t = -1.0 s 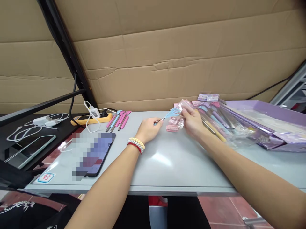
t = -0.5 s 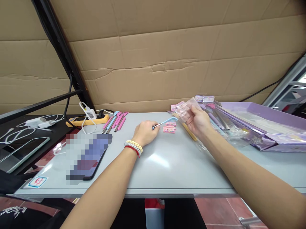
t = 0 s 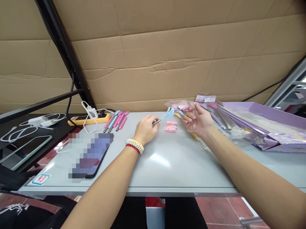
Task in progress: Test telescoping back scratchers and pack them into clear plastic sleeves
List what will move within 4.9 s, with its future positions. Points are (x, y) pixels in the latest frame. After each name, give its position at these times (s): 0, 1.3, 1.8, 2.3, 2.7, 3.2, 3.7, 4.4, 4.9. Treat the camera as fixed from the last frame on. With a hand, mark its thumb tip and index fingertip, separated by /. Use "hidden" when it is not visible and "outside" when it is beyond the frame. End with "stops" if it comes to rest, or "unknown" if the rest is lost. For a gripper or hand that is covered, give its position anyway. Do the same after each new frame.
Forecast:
blue telescoping back scratcher: (161, 119) (166, 124) (165, 122) (174, 120) (170, 127) (177, 125) (177, 117) (184, 112) (183, 115)
clear plastic sleeve: (181, 106) (189, 115) (176, 123) (186, 115) (183, 117) (186, 115) (192, 104) (198, 105) (189, 111)
left hand: (158, 124)/(160, 122) (164, 126)/(165, 132) (165, 124)/(167, 127) (164, 131)/(160, 133) (162, 127)/(159, 134) (168, 145)/(164, 143) (161, 128)/(162, 129) (167, 125)/(163, 115) (167, 127)/(168, 122)
right hand: (194, 102)/(192, 109) (192, 103)/(190, 104) (178, 110)/(172, 109) (188, 103)/(188, 105) (183, 106)/(183, 107) (190, 103)/(191, 106) (186, 106)/(184, 109) (169, 123)/(164, 123) (172, 122)/(167, 125)

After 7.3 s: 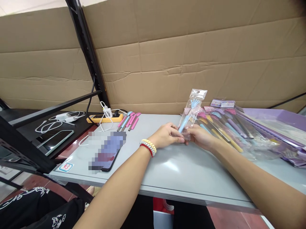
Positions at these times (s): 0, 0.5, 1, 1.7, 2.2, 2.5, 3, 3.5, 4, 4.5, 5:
blue telescoping back scratcher: (188, 117) (191, 117) (191, 117) (169, 110) (176, 113) (176, 114) (177, 121) (181, 124) (183, 125) (178, 122) (176, 121)
clear plastic sleeve: (191, 113) (197, 110) (196, 110) (171, 103) (179, 108) (179, 109) (181, 116) (185, 122) (186, 124) (184, 121) (183, 121)
pink label card: hidden hidden hidden (181, 132) (183, 132) (185, 129) (194, 120) (208, 111) (216, 114) stops
left hand: (185, 141)/(186, 140) (180, 144)/(182, 145) (187, 143)/(181, 127) (171, 123)/(166, 129) (171, 128)/(168, 132) (170, 129)/(167, 132) (169, 132)/(166, 134) (168, 133)/(165, 136) (169, 134)/(166, 136) (165, 129)/(162, 131) (162, 127)/(158, 130)
right hand: (182, 134)/(182, 134) (182, 126)/(179, 124) (185, 123)/(182, 124) (184, 130)/(183, 128) (182, 135)/(183, 130) (183, 132)/(187, 134) (192, 122)/(194, 123) (206, 114)/(208, 117) (214, 114)/(219, 118) unknown

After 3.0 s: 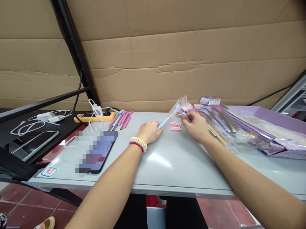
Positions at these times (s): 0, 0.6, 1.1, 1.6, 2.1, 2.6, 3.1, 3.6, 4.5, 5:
blue telescoping back scratcher: (169, 118) (172, 122) (174, 123) (169, 120) (167, 119) (168, 120) (168, 119) (166, 118) (168, 119) (169, 120)
clear plastic sleeve: (172, 114) (176, 120) (177, 121) (175, 119) (174, 118) stops
pink label card: (184, 117) (197, 109) (204, 111) (205, 111) (205, 111) (204, 111) (199, 112) (194, 112) (192, 113) (191, 114)
left hand: (161, 129)/(158, 131) (160, 131)/(157, 133) (160, 131)/(158, 134) (157, 127)/(154, 129) (154, 125)/(150, 128) (153, 125)/(151, 127) (153, 124)/(152, 127) (153, 124)/(151, 127) (155, 125)/(152, 128) (156, 126)/(154, 128)
right hand: (183, 120)/(185, 120) (195, 112)/(197, 114) (203, 111)/(206, 115) unknown

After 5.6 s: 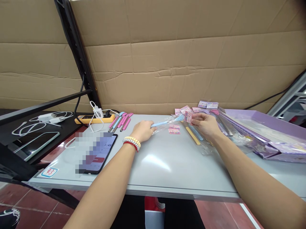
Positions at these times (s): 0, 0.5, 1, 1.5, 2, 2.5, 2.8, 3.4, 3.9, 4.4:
blue telescoping back scratcher: (168, 122) (169, 122) (171, 123) (171, 124) (174, 122) (175, 124) (174, 118) (168, 110) (163, 111) (213, 116)
clear plastic sleeve: (171, 122) (172, 121) (174, 122) (173, 123) (176, 122) (177, 124) (177, 118) (169, 106) (162, 107) (211, 114)
pink label card: (188, 117) (190, 116) (193, 115) (192, 117) (198, 115) (199, 116) (198, 107) (172, 89) (154, 90) (196, 99)
left hand: (155, 128)/(153, 130) (156, 129)/(154, 131) (161, 130)/(155, 134) (161, 130)/(155, 134) (164, 127)/(155, 133) (164, 126)/(156, 134) (162, 124)/(157, 130) (166, 119)/(166, 127) (172, 124)/(167, 131) (167, 128)/(163, 133)
right hand: (188, 121)/(192, 117) (191, 121)/(194, 118) (197, 117)/(198, 115) (195, 118)/(196, 116) (193, 115)/(196, 115) (194, 115)/(197, 113) (200, 109)/(199, 112) (166, 127)/(166, 130) (170, 124)/(173, 124) (217, 123)/(218, 122)

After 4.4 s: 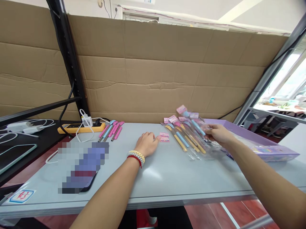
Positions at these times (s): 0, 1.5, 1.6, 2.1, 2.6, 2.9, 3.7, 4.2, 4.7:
blue telescoping back scratcher: (196, 125) (195, 132) stops
clear plastic sleeve: (194, 123) (194, 130) stops
metal back scratcher with pink claw: (117, 130) (117, 130) (117, 130) (117, 130) (124, 127) (132, 130) (160, 135) stops
pink handle grip: (118, 133) (118, 133) (118, 133) hidden hidden hidden (157, 137) (153, 140) (156, 139)
left hand: (159, 136)/(155, 142) (142, 138)/(142, 140) (142, 138)/(141, 140) (124, 135)/(121, 133) (125, 133)/(120, 133) (129, 136)/(124, 134) (153, 139)/(149, 144) (151, 142)/(148, 144) (155, 138)/(151, 136)
right hand: (200, 131)/(200, 130) (165, 133)/(163, 135) (164, 134)/(163, 136) (164, 135)/(162, 137) (163, 136)/(162, 137) (163, 136)/(162, 137) (160, 136)/(156, 128) (162, 130)/(165, 127) (163, 128)/(166, 124)

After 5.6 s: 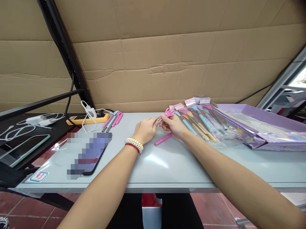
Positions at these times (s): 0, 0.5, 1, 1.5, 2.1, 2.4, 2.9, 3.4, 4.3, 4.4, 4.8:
metal back scratcher with pink claw: (159, 118) (160, 118) (170, 109) (176, 115) (171, 109) (165, 109) (186, 109) (180, 107) (150, 116) (151, 113) (183, 104)
pink handle grip: (163, 139) (163, 139) (163, 139) (211, 216) (184, 143) (198, 115) (214, 113) (236, 111) (177, 121) (182, 116) (265, 111)
left hand: (157, 121)/(159, 123) (159, 120)/(159, 121) (142, 118)/(143, 121) (147, 120)/(148, 122) (148, 120)/(150, 122) (144, 118)/(144, 122) (132, 111)/(131, 120) (117, 108)/(118, 114) (152, 119)/(151, 116) (149, 117)/(148, 116) (120, 112)/(122, 112)
right hand: (161, 114)/(161, 122) (168, 105)/(172, 114) unknown

